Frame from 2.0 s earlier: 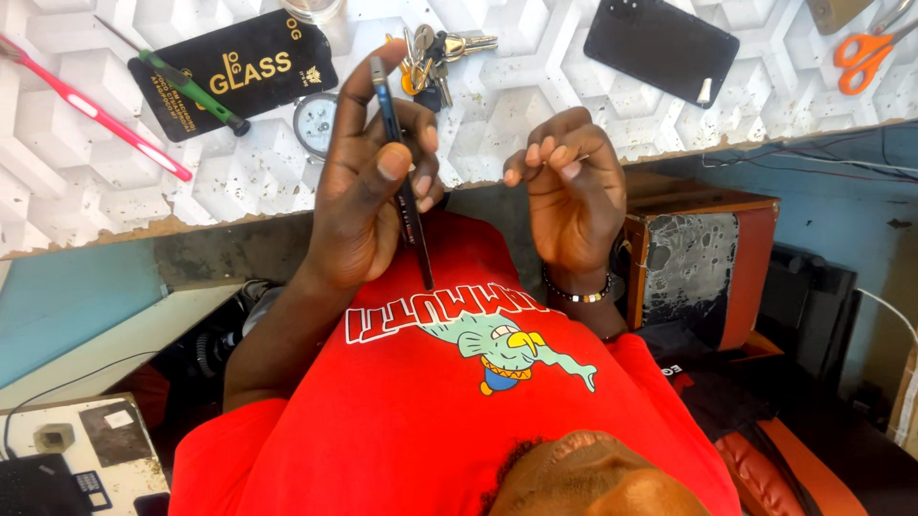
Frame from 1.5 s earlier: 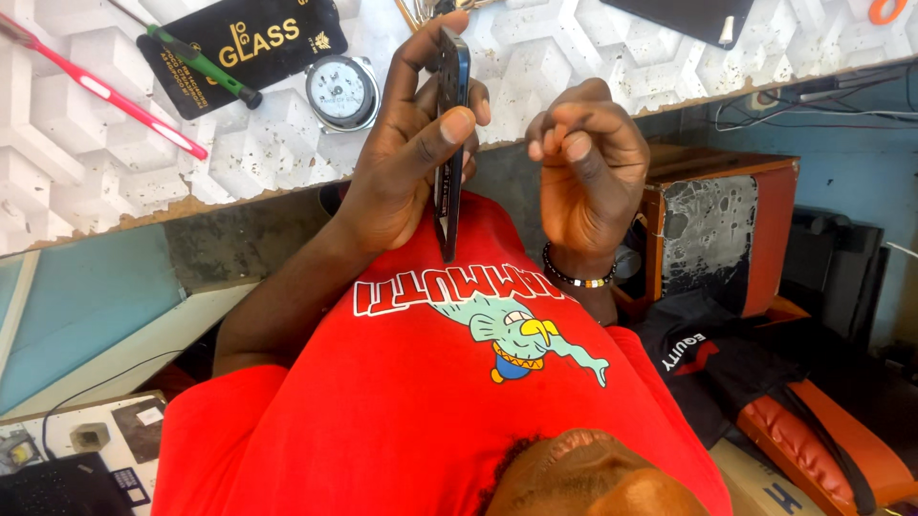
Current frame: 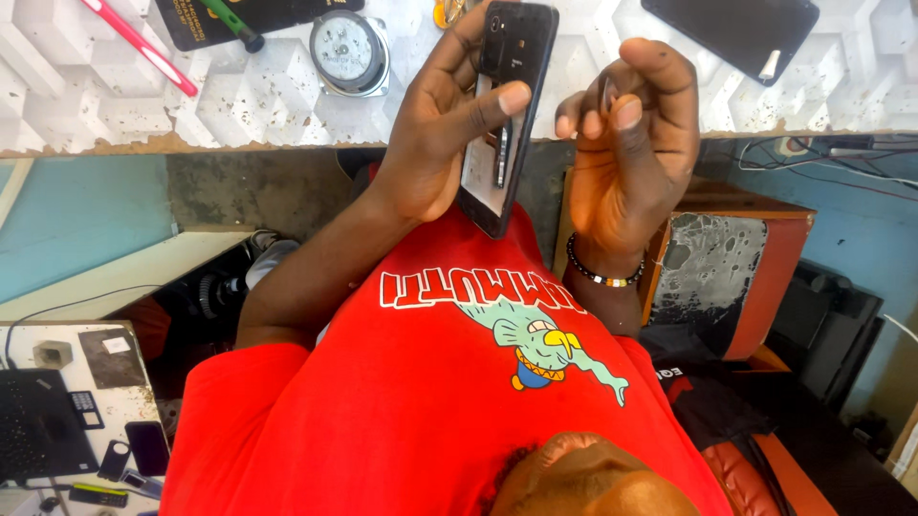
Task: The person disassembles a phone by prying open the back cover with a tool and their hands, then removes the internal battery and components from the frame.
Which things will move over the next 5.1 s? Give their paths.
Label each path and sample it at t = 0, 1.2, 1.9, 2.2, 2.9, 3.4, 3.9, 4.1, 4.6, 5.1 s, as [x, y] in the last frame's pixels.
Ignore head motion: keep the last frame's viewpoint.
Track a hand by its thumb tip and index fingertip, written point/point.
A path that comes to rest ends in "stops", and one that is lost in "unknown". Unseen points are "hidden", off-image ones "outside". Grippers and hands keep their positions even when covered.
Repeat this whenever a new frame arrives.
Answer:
black smartphone with exposed back: [508, 122] [485, 109] [482, 113] [499, 75] [506, 90] [505, 98] [518, 101] [510, 116] [499, 137] [514, 131]
small red pry pick: [610, 95] [640, 141] [637, 127] [643, 137] [599, 149] [569, 136] [541, 123] [548, 127] [529, 121] [536, 127]
left hand: [515, 103]/[503, 10] [443, 13]/[544, 23] [453, 26]/[513, 60] [507, 62]/[510, 16] [419, 23]/[543, 55] [460, 45]/[503, 72] [470, 59]/[512, 33] [479, 68]/[518, 61] [491, 73]/[523, 106] [501, 87]/[535, 79]
right hand: [630, 104]/[632, 56] [661, 162]/[689, 113] [648, 145]/[668, 111] [657, 153]/[672, 118] [609, 169]/[630, 114] [566, 158]/[568, 114] [536, 131]/[553, 113] [555, 143]/[566, 119] [549, 137]/[552, 119] [545, 138]/[556, 132]

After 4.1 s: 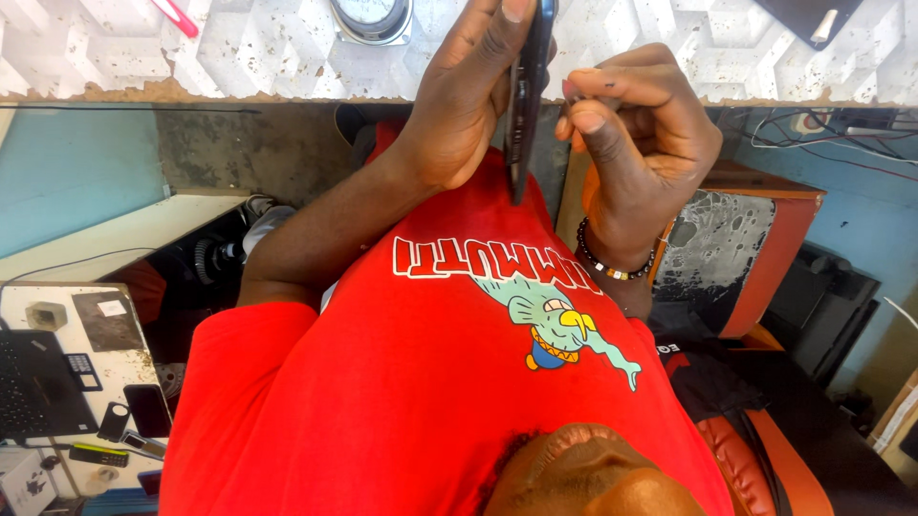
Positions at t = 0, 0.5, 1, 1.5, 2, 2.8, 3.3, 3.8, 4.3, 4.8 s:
black smartphone with exposed back: [528, 79] [516, 101] [530, 96] [531, 92] [532, 98] [527, 86] [528, 89] [526, 87] [522, 71] [522, 92]
small red pry pick: [571, 90] [552, 82] [558, 90] [564, 87] [563, 95] [569, 87] [570, 90] [565, 91] [573, 86] [582, 81]
left hand: [499, 21]/[540, 18] [513, 26]/[543, 69] [521, 44]/[556, 40] [519, 48]/[539, 37] [524, 48]/[548, 54] [510, 60]/[520, 55] [512, 64]/[517, 50] [512, 56]/[521, 64] [544, 90]/[521, 36] [550, 116]/[499, 67]

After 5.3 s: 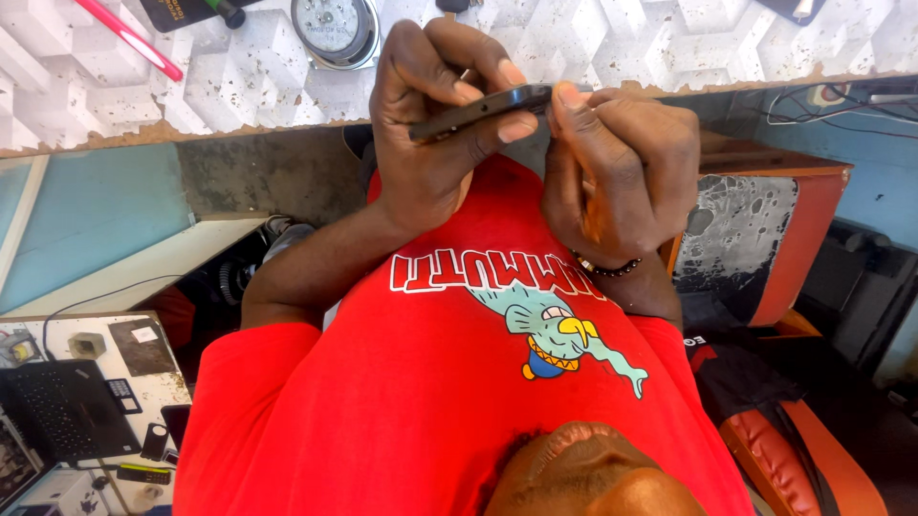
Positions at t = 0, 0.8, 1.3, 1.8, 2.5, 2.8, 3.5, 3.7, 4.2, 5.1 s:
black smartphone with exposed back: [483, 112] [500, 128] [487, 113] [487, 110] [500, 125] [502, 130] [499, 129] [499, 122] [499, 132] [502, 137]
small red pry pick: [545, 107] [550, 127] [561, 110] [555, 106] [562, 129] [555, 129] [555, 130] [559, 124] [551, 125] [549, 129]
left hand: [521, 127]/[459, 95] [502, 108]/[500, 62] [508, 112]/[490, 81] [504, 106]/[486, 75] [509, 112]/[504, 73] [515, 112]/[521, 100] [509, 117]/[510, 91] [509, 118]/[499, 74] [505, 111]/[511, 100] [507, 107]/[523, 110]
right hand: [554, 99]/[566, 92] [574, 127]/[576, 108] [556, 112]/[587, 101] [574, 98]/[589, 106] [590, 119]/[592, 113] [584, 121]/[587, 119] [576, 126]/[584, 117] [581, 120]/[583, 112] [574, 116]/[579, 115] [573, 120]/[577, 119]

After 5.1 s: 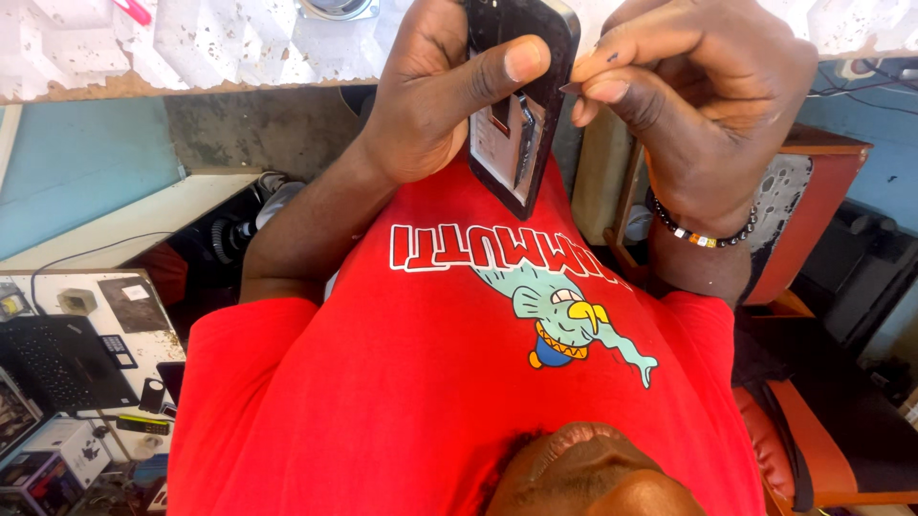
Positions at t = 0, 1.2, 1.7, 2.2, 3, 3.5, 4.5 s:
black smartphone with exposed back: [516, 97] [521, 102] [501, 60] [466, 183] [513, 57] [533, 32] [386, 37]
small red pry pick: [572, 89] [577, 94] [647, 71] hidden hidden hidden [438, 161]
left hand: [525, 60]/[543, 65] [534, 68]/[543, 67] [492, 38]/outside [439, 169]/[461, 100] [429, 209]/[470, 50] [487, 73]/outside outside/[392, 24]
right hand: [602, 79]/[606, 78] [602, 79]/[606, 72] [677, 82]/[671, 36] outside [682, 258]/[689, 209] [611, 106]/[614, 74] [445, 166]/[471, 165]

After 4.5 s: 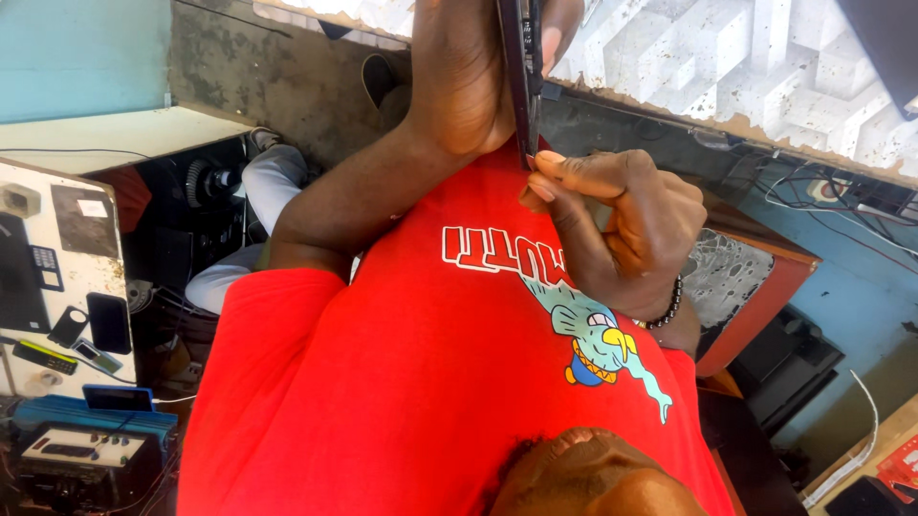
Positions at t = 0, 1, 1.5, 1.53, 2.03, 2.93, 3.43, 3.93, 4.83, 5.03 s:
black smartphone with exposed back: [521, 36] [525, 47] [548, 51] [548, 51] [570, 51] [604, 68] [603, 73] [613, 73] [575, 70] [547, 110]
small red pry pick: [532, 162] [526, 157] [525, 156] [525, 156] [534, 154] hidden hidden [573, 170] [546, 171] [541, 150]
left hand: outside/[527, 26] outside/[496, 25] [512, 5]/[522, 21] [511, 5]/[522, 21] [549, 16]/[557, 28] [633, 114]/[614, 92] [634, 121]/[614, 112] [644, 109]/[605, 107] [614, 81]/[589, 101] [607, 63]/[588, 100]
right hand: [536, 169]/[564, 173] [524, 168]/[550, 163] [530, 157]/[557, 162] [531, 158]/[557, 162] [550, 163]/[565, 148] [586, 172]/[606, 141] [585, 173]/[606, 153] [586, 171]/[603, 162] [569, 167]/[573, 161] [565, 154]/[570, 146]

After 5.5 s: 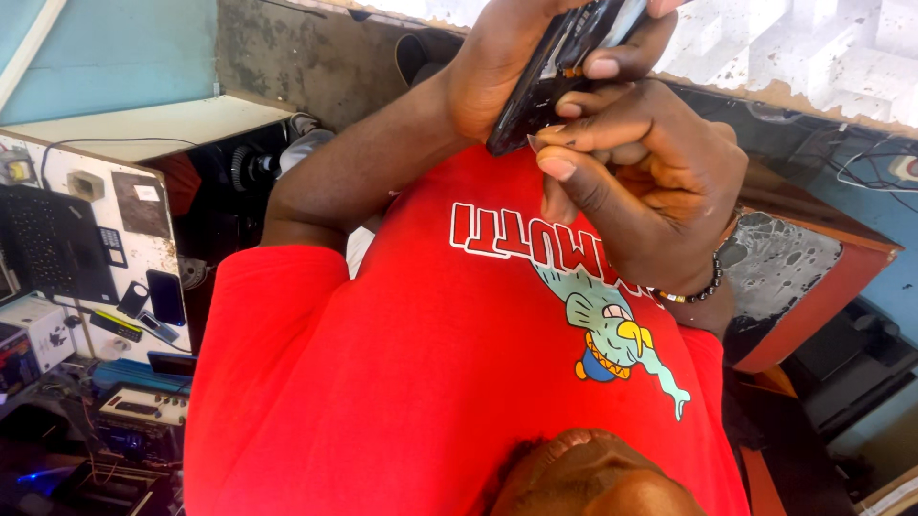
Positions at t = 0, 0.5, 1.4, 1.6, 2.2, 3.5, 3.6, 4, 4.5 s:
black smartphone with exposed back: [574, 43] [564, 47] [594, 59] [586, 54] [556, 33] [638, 46] [634, 38] [629, 24] [635, 43]
small red pry pick: [535, 142] [517, 128] [535, 139] [539, 131] hidden [712, 54] stops
left hand: outside/[628, 40] outside/[627, 31] [608, 1]/[633, 56] outside/[618, 77] [590, 150]/[577, 2] [640, 94]/outside [645, 101]/outside [667, 93]/outside [658, 110]/outside
right hand: [546, 142]/[567, 137] [530, 130]/[551, 132] [561, 134]/[568, 138] [566, 130]/[569, 132] [740, 169]/[707, 150] [722, 66]/[744, 89] [720, 62]/[747, 83] [727, 50]/[758, 55] [733, 69]/[763, 57]

